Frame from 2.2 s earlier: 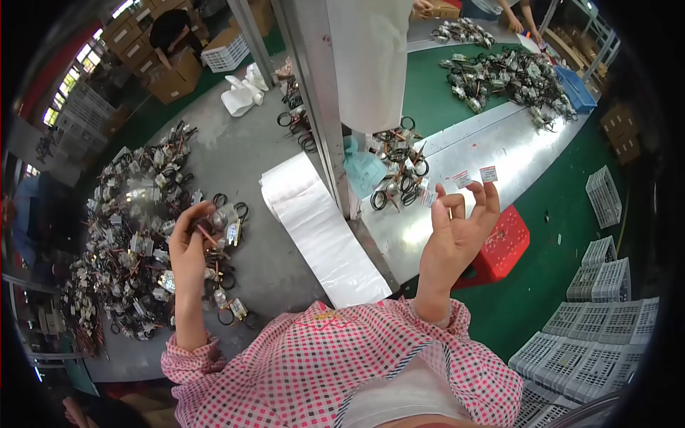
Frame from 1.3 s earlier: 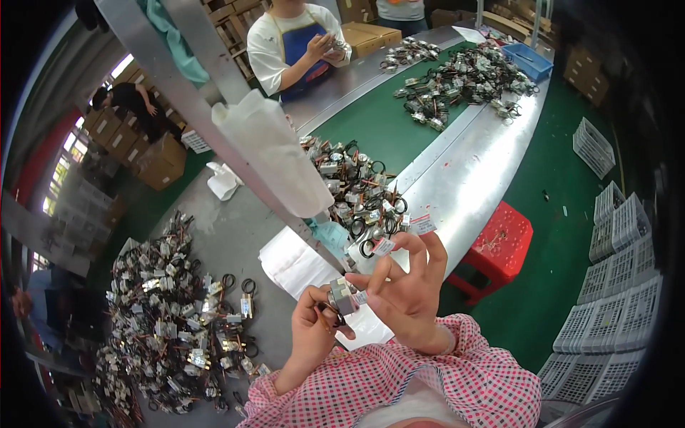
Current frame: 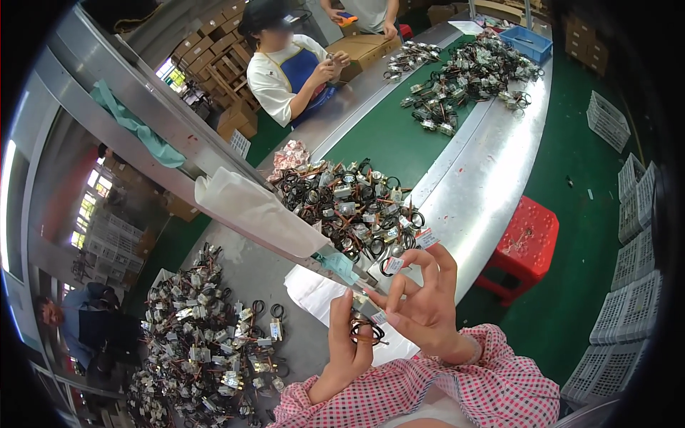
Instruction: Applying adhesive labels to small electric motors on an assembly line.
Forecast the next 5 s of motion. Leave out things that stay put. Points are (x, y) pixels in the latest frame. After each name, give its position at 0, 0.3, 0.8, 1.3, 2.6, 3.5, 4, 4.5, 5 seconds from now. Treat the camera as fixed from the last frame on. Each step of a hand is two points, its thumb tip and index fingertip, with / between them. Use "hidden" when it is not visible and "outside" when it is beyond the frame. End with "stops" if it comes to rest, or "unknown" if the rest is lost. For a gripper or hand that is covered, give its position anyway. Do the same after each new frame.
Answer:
small grey motor with coiled black lead: (366, 307) (363, 309) (363, 306) (375, 293) (355, 294) (357, 293) (361, 293) (365, 290) (368, 298)
white adhesive label with red edge: (379, 318) (379, 318) (378, 310) (372, 311) (352, 305) (354, 303) (358, 304) (360, 299) (363, 305)
white adhesive label with red edge: (393, 264) (391, 265) (393, 260) (396, 252) (375, 248) (377, 248) (383, 250) (386, 252) (403, 245)
white adhesive label with red edge: (426, 239) (424, 241) (422, 238) (435, 221) (408, 213) (409, 216) (414, 221) (412, 231) (424, 248)
left hand: (366, 325)/(346, 292) (364, 321)/(342, 293) (365, 322)/(344, 285) (349, 320)/(330, 275) (336, 315)/(322, 273) (342, 312)/(323, 274) (345, 313)/(327, 275) (343, 305)/(328, 271) (341, 313)/(327, 274)
right hand: (390, 317)/(433, 237) (389, 318)/(429, 241) (387, 313)/(427, 235) (382, 314)/(445, 219) (371, 304)/(414, 219) (368, 303)/(416, 223) (371, 301)/(421, 228) (373, 300)/(415, 239) (387, 285)/(423, 248)

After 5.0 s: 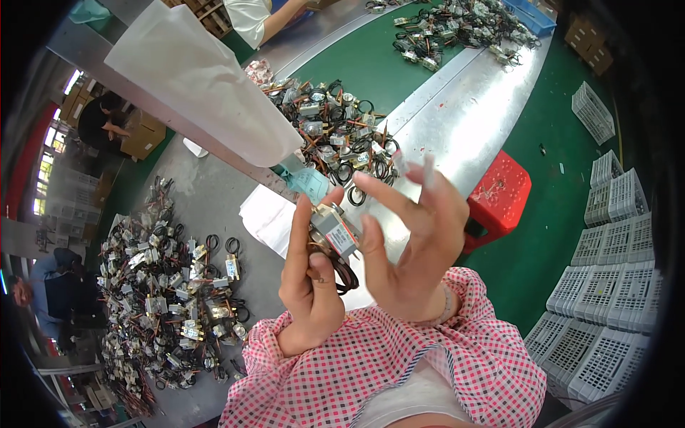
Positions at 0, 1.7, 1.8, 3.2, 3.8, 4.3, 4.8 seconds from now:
small grey motor with coiled black lead: (334, 230) (389, 142) (389, 142) hidden hidden hidden hidden
small grey motor with coiled black lead: (232, 266) hidden hidden (309, 228) (302, 235) (295, 234) (290, 231)
white adhesive label with red edge: (400, 163) (397, 124) (397, 124) (327, 263) (309, 251) (309, 242) (307, 233)
white adhesive label with red edge: (428, 169) (419, 105) (416, 105) (354, 165) (330, 160) (324, 162) (320, 158)
left hand: (314, 249)/(294, 197) (229, 258)/(212, 253) (229, 258)/(212, 253) (306, 260)/(254, 212) (306, 253)/(273, 211) (295, 249)/(269, 208) (292, 241)/(267, 202)
right hand: (372, 213)/(432, 167) (401, 128)/(418, 107) (400, 128)/(417, 107) (340, 264)/(371, 158) (321, 248)/(344, 151) (318, 239)/(335, 162) (317, 227)/(329, 161)

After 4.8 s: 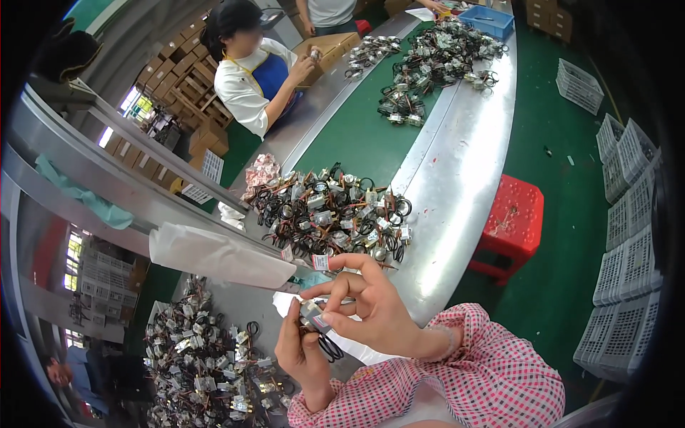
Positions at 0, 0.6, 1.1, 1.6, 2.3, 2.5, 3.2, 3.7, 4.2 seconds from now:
small grey motor with coiled black lead: (314, 317) (333, 314) (326, 315) (323, 315) (322, 315) (322, 314) (314, 323) (349, 342) (395, 207)
white adhesive label with red edge: (320, 322) (335, 323) (327, 326) (325, 325) (323, 325) (323, 326) (320, 331) hidden hidden
white adhesive label with red edge: (320, 262) (338, 259) (331, 262) (328, 263) (326, 266) (334, 269) (363, 282) (372, 263) (392, 182)
left hand: (311, 328)/(289, 299) (329, 328)/(303, 301) (324, 328)/(300, 300) (318, 332)/(295, 299) (316, 330)/(292, 301) (315, 332)/(290, 301) (313, 339)/(291, 315) (345, 355)/(321, 358) (245, 344)/(234, 336)
right hand: (327, 316)/(329, 262) (341, 319)/(346, 255) (334, 321)/(339, 256) stops

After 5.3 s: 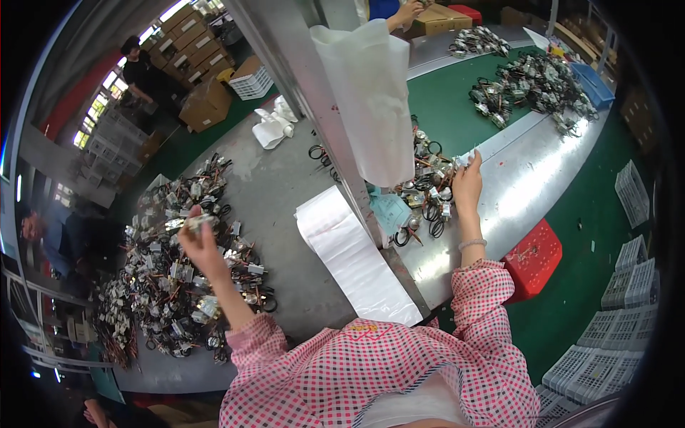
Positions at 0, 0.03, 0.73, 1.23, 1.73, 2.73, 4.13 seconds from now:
small grey motor with coiled black lead: (455, 169) (458, 167) (469, 165) stops
small grey motor with coiled black lead: (197, 224) (193, 225) (396, 290) (396, 287) (393, 267) (371, 259) (366, 246)
white adhesive label with red edge: (467, 158) (470, 157) (460, 263) (449, 279) (413, 284) (404, 284) (392, 270)
left hand: (206, 222)/(193, 218) (199, 225)/(186, 220) (394, 302)/(356, 208) (393, 328)/(378, 209) (375, 286)/(378, 206) (368, 293)/(373, 208) (368, 288)/(344, 208)
right hand: (464, 165)/(475, 152) (466, 164)/(476, 151) (470, 268)/(466, 252) (461, 286)/(459, 277) (414, 290)/(423, 281) (405, 287)/(413, 282) (402, 272)/(403, 253)

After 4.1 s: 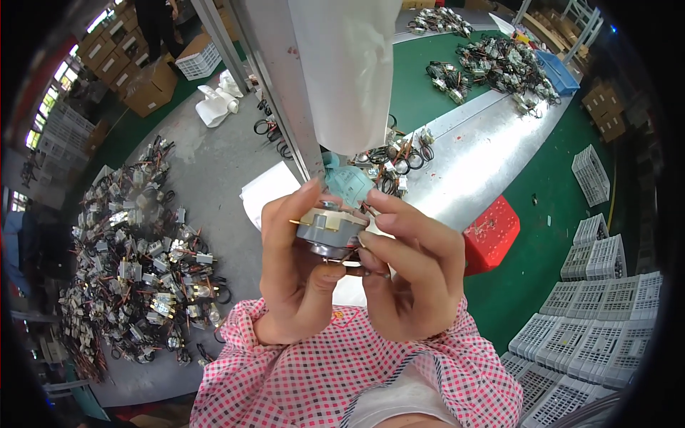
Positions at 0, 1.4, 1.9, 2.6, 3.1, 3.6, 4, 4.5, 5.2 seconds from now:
small grey motor with coiled black lead: (330, 230) (349, 230) (345, 225) (349, 219) (346, 216) (345, 216) (348, 217) (347, 216) (346, 210)
white adhesive label with red edge: (359, 255) hidden (377, 239) (363, 236) (358, 235) (358, 233) (362, 237) (359, 232) (356, 226)
left hand: (334, 279)/(297, 183) (349, 251)/(298, 168) (323, 268)/(305, 170) (320, 241)/(312, 171) (319, 243)/(309, 174) (320, 243)/(310, 175) (322, 243)/(312, 176) (324, 237)/(315, 166) (325, 242)/(313, 174)
right hand: (369, 256)/(372, 234) (355, 267)/(388, 203) (380, 247)/(391, 230) (360, 244)/(373, 232) (358, 242)/(371, 231) (355, 241)/(371, 231) (360, 243)/(374, 232) unknown

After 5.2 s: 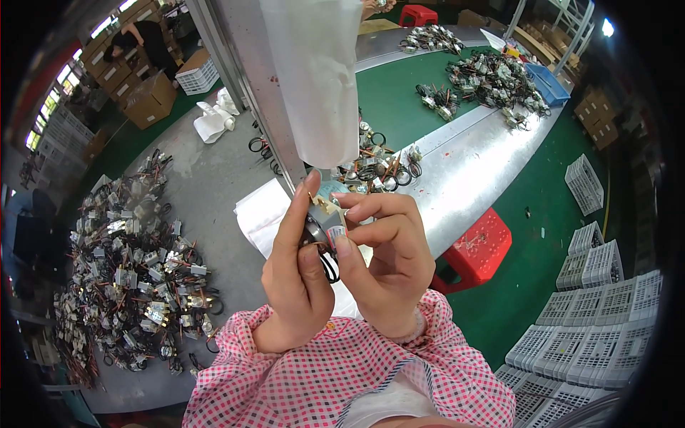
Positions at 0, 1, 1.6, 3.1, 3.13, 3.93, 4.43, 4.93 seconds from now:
small grey motor with coiled black lead: (326, 219) (312, 204) (306, 202) (356, 234) (357, 233) (451, 198) (392, 146) (402, 156)
white adhesive label with red edge: (336, 234) hidden hidden (353, 233) (354, 232) hidden hidden hidden
left hand: (307, 248)/(298, 187) (312, 217)/(270, 183) (320, 213)/(280, 178) (346, 245)/(318, 184) (347, 245)/(318, 185) (411, 290)/(435, 248) outside outside
right hand: (337, 242)/(348, 234) (338, 255)/(335, 215) (334, 254)/(340, 208) (370, 241)/(372, 215) (369, 242)/(372, 215) (441, 217)/(451, 196) (387, 142)/(395, 139) (399, 139)/(400, 141)

